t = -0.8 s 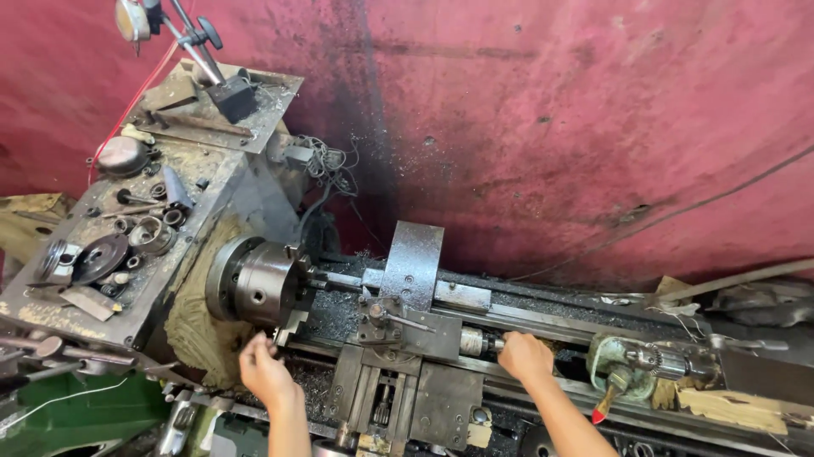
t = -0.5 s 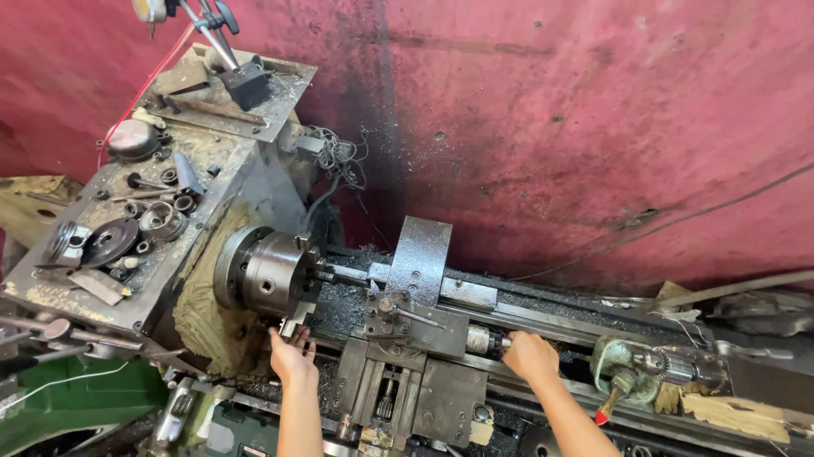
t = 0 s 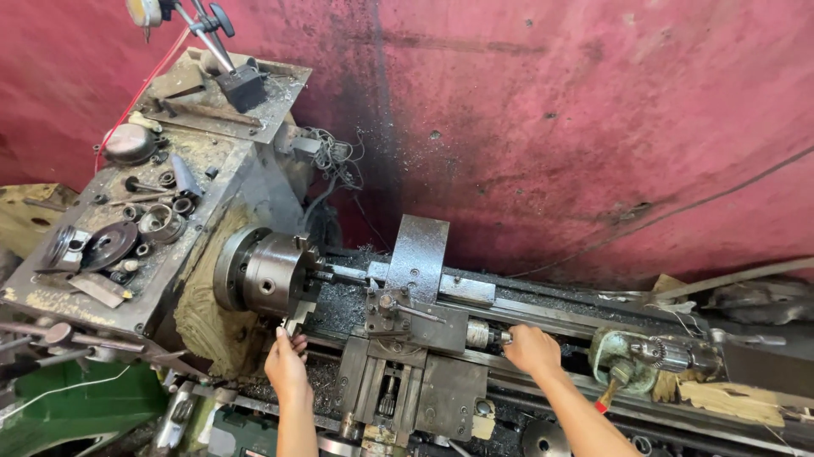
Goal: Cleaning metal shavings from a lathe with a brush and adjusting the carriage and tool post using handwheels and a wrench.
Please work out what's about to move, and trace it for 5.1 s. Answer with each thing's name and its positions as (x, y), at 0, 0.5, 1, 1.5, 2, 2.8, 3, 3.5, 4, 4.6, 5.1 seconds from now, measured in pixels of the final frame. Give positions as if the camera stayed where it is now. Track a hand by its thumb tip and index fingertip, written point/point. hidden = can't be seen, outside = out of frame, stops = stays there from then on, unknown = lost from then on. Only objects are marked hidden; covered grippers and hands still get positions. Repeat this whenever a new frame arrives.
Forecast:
left hand: (279, 331)/(297, 334) (279, 331)/(296, 337) (279, 331)/(295, 336) (279, 332)/(296, 337) (279, 330)/(298, 338) (277, 332)/(294, 340) (281, 331)/(296, 338) (292, 327)/(303, 326) (281, 347)/(292, 346) (282, 302)/(297, 319) (282, 323)/(296, 327)
right hand: (513, 348)/(510, 341) (523, 327)/(524, 329) (517, 359)/(522, 364) (519, 333)/(520, 336) (530, 345)/(529, 349) (525, 350)/(521, 350) (521, 349)/(518, 350) (515, 347)/(515, 342) (525, 324)/(521, 334) (523, 361)/(522, 372) (519, 360)/(522, 368)

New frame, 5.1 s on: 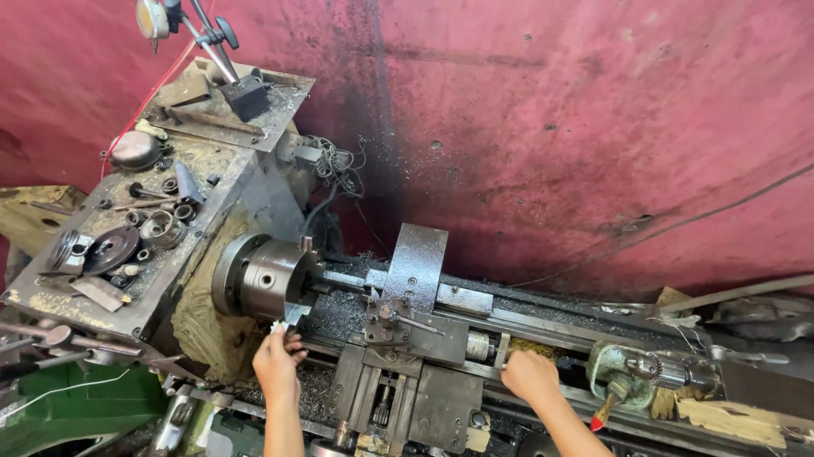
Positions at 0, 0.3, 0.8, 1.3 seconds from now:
left hand: (279, 328)/(292, 332) (294, 334)/(305, 334) (291, 337)/(302, 345) (289, 272)/(282, 308)
right hand: (514, 371)/(517, 379) (516, 358)/(514, 361) (528, 344)/(520, 343) (523, 358)/(522, 360)

